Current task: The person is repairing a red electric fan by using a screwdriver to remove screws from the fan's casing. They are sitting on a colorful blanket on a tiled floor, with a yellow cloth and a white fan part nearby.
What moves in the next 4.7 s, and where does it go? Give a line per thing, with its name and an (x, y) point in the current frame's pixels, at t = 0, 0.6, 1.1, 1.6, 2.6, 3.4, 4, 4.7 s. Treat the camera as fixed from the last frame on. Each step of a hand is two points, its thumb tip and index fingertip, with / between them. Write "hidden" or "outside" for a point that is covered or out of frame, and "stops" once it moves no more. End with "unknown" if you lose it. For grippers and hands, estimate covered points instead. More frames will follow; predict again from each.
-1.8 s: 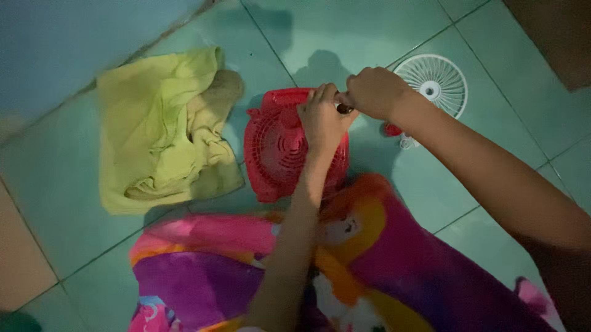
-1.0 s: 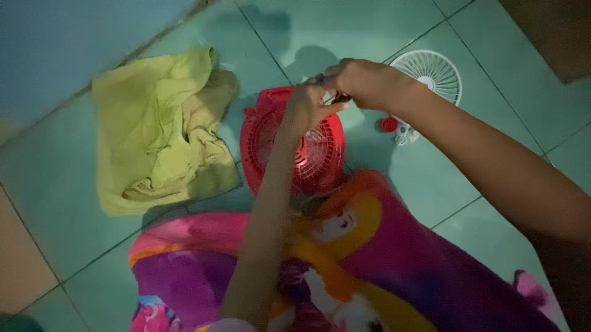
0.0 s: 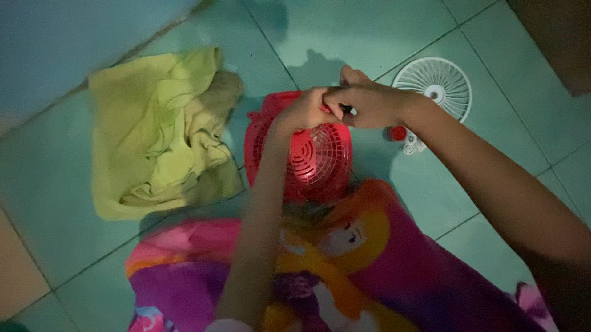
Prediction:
red electric fan body: (298, 149) (299, 147) (302, 151) (299, 146) (295, 146) (301, 154) (295, 159) (305, 159)
black and yellow screwdriver: (347, 109) (354, 93) (355, 94) (344, 93) hidden (354, 114) (378, 173) (404, 148)
left hand: (343, 121)/(340, 106) (361, 95)/(349, 93) (353, 113)/(359, 96) (357, 104)/(352, 91) (307, 88)/(289, 79) (317, 112)/(298, 98) (313, 114)/(298, 91) (313, 115)/(299, 95)
right hand: (343, 129)/(340, 117) (354, 92)/(376, 96) (350, 110)/(347, 90) (340, 107)/(347, 84) (341, 110)/(341, 91) (345, 130)/(333, 100) (372, 180)/(385, 162) (415, 150)/(412, 142)

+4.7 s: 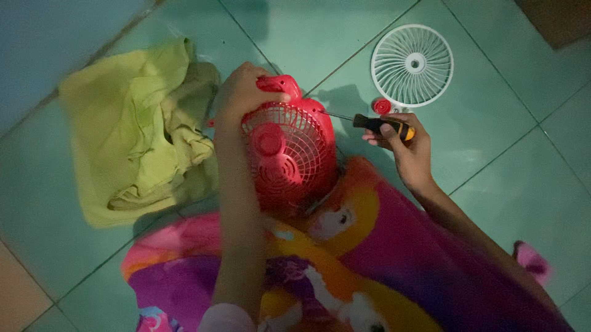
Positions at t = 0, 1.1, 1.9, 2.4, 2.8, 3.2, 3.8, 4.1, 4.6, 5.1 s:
red electric fan body: (284, 148) (280, 145) (269, 105) (269, 104) (270, 101) (277, 111) (271, 106) (269, 108) (270, 109) (269, 117)
black and yellow screwdriver: (377, 124) (393, 142) (372, 120) (367, 108) (349, 97) (324, 96) (325, 96) (320, 93) (324, 98) hidden
left hand: (286, 102)/(270, 82) (281, 96)/(271, 82) (267, 54)/(249, 32) (269, 54)/(252, 33) (270, 53)/(254, 35) (277, 61)/(263, 41) (304, 95)/(294, 78) (314, 105)/(300, 79) (316, 111)/(300, 82) (314, 116)/(303, 99)
right hand: (387, 125)/(385, 117) (402, 136)/(400, 140) (382, 122)/(374, 117) (376, 105)/(373, 101) (341, 100)/(351, 90) (319, 97)/(329, 88) (335, 102)/(323, 103) (321, 103)/(327, 90) (327, 99)/(320, 88) (305, 100)/(306, 88)

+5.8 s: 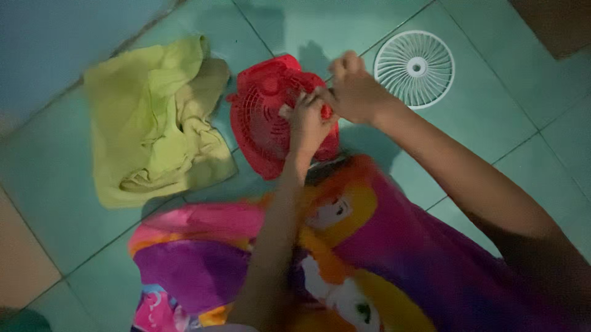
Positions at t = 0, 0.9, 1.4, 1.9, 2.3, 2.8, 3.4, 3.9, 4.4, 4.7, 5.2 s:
black and yellow screwdriver: hidden (331, 102) (331, 99) (335, 112) (333, 112) (333, 115) (333, 118) (330, 104) (338, 115) (336, 112) (339, 118)
left hand: (342, 110)/(328, 93) (348, 120)/(320, 96) (308, 97)/(303, 76) (318, 107)/(292, 77) (324, 116)/(325, 90) (347, 128)/(338, 116) (344, 122)/(329, 113) (338, 128)/(335, 110) (343, 121)/(328, 116) (346, 122)/(332, 109) (350, 119)/(334, 113)
right hand: (320, 85)/(337, 64) (326, 103)/(346, 88) (332, 112)/(339, 90) (336, 122)/(332, 104) (341, 132)/(323, 116) (351, 127)/(336, 118) (339, 119)/(351, 112) (336, 123)/(323, 100) (346, 125)/(329, 108) (332, 120)/(329, 101) (329, 112)/(359, 117)

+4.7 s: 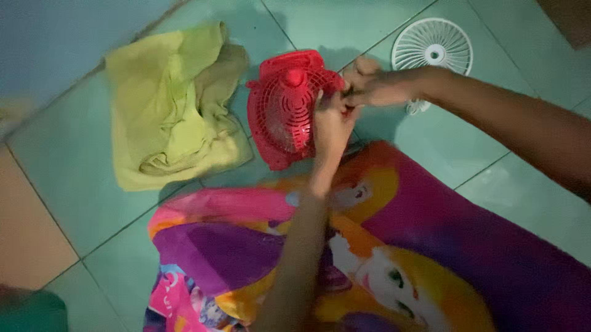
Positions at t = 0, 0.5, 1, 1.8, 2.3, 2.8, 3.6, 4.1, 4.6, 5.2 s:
left hand: (358, 108)/(344, 95) (362, 104)/(347, 98) (351, 110)/(350, 79) (360, 109)/(344, 94) (358, 107)/(346, 93) (351, 111)/(347, 101) (355, 110)/(336, 103) (352, 112)/(342, 102) (345, 109)/(342, 87) (361, 113)/(345, 98)
right hand: (345, 105)/(341, 88) (342, 97)/(370, 103) (356, 112)/(362, 95) (345, 108)/(352, 82) (345, 107)/(357, 97) (354, 109)/(349, 94) (354, 107)/(361, 106) (355, 109)/(342, 93) (352, 106)/(352, 98) (353, 124)/(337, 97)

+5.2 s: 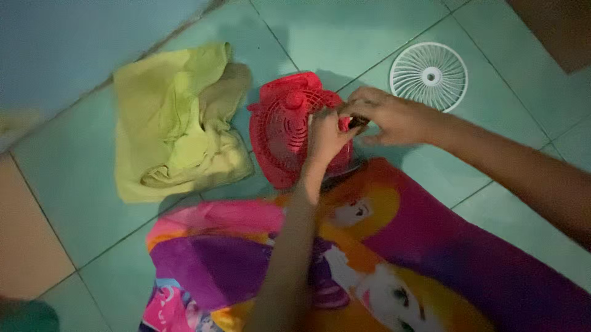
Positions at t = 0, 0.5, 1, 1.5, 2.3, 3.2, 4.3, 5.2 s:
red electric fan body: (299, 129) (290, 121) stops
black and yellow screwdriver: (358, 121) (345, 111) (345, 116) (354, 111) (344, 113) (347, 120) (340, 109) (349, 105)
left hand: (362, 127)/(346, 111) (357, 118)/(338, 103) (352, 132)/(350, 114) (359, 124)/(344, 115) (353, 126)/(342, 113) (356, 123)/(338, 114) (353, 125)/(346, 102) (360, 112)/(340, 99)
right hand: (355, 140)/(339, 113) (344, 118)/(360, 108) (357, 124)/(356, 109) (363, 122)/(355, 94) (352, 124)/(366, 118) (347, 111)/(374, 113) (358, 113)/(362, 116) (351, 120)/(361, 109)

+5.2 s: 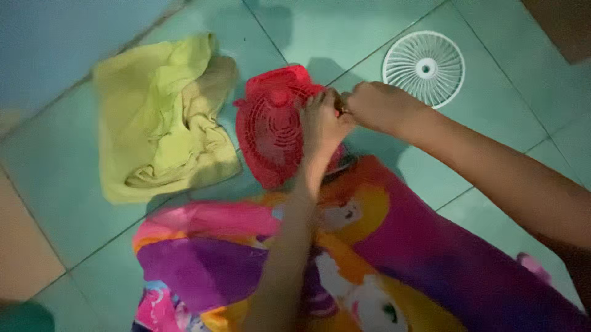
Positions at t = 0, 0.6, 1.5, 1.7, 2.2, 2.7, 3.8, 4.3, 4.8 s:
black and yellow screwdriver: (344, 109) (339, 117) (343, 116) (345, 115) (342, 113) (340, 116) (330, 120) (335, 115) (336, 114)
left hand: (356, 115)/(336, 101) (351, 128)/(338, 115) (354, 126)/(343, 102) (345, 125)/(333, 117) (352, 129)/(335, 114) (354, 118)/(332, 112) (339, 130)/(329, 116) (348, 116)/(337, 111) (346, 122)/(331, 100)
right hand: (345, 124)/(356, 113) (364, 116)/(356, 107) (357, 123)/(356, 117) (364, 115)/(363, 112) (356, 126)/(338, 109) (336, 112)/(346, 115) (348, 120)/(335, 106) (330, 106)/(354, 99) (337, 112)/(341, 100)

